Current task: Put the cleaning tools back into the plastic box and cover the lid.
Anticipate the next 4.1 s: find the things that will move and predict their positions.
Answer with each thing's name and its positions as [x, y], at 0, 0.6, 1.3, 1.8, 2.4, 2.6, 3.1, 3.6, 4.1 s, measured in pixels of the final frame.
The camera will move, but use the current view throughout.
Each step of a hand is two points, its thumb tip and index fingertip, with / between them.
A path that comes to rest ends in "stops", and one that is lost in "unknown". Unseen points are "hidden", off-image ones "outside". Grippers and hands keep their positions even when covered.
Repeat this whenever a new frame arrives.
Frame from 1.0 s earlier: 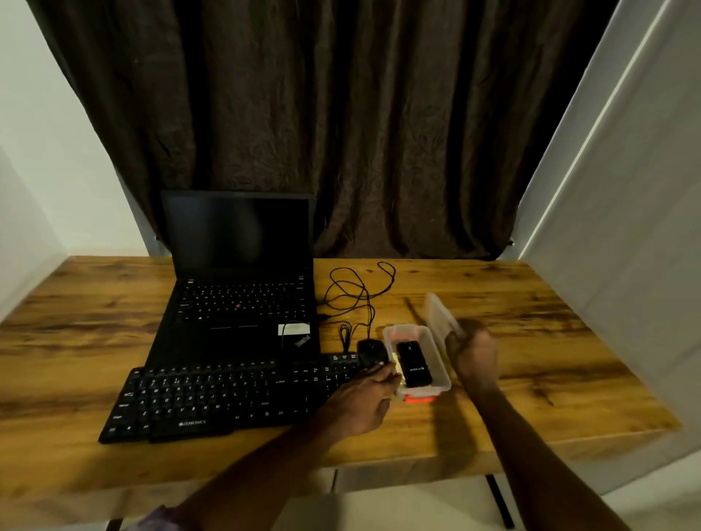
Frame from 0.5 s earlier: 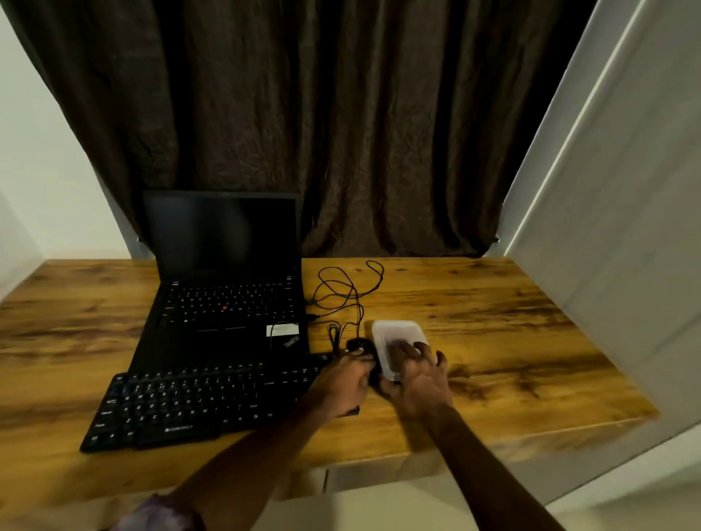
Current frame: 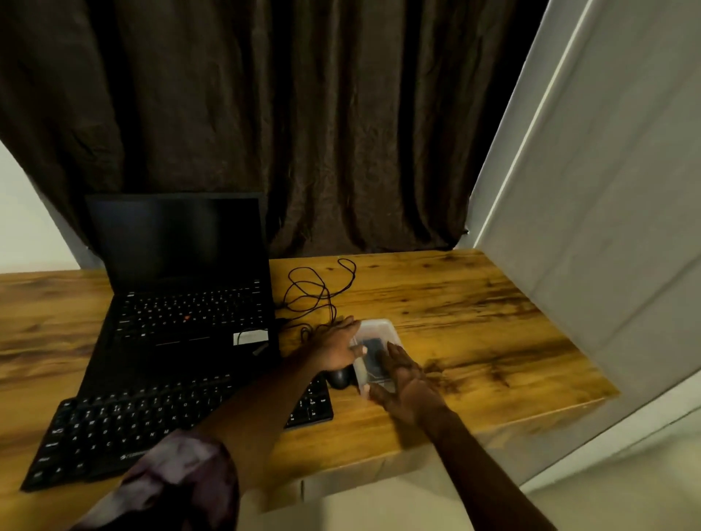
left hand: [364, 345]/[357, 316] [374, 360]/[362, 320] [371, 360]/[362, 322] [367, 364]/[355, 329] [369, 366]/[350, 318] [368, 366]/[349, 319] [368, 334]/[345, 325] [363, 341]/[358, 324] [364, 329]/[362, 312]
right hand: [365, 387]/[378, 347] [405, 369]/[402, 364] [401, 373]/[400, 393] [401, 368]/[402, 392] [404, 384]/[415, 368] [392, 396]/[402, 363] [392, 392]/[404, 361] [396, 389]/[404, 361] [390, 396]/[400, 361]

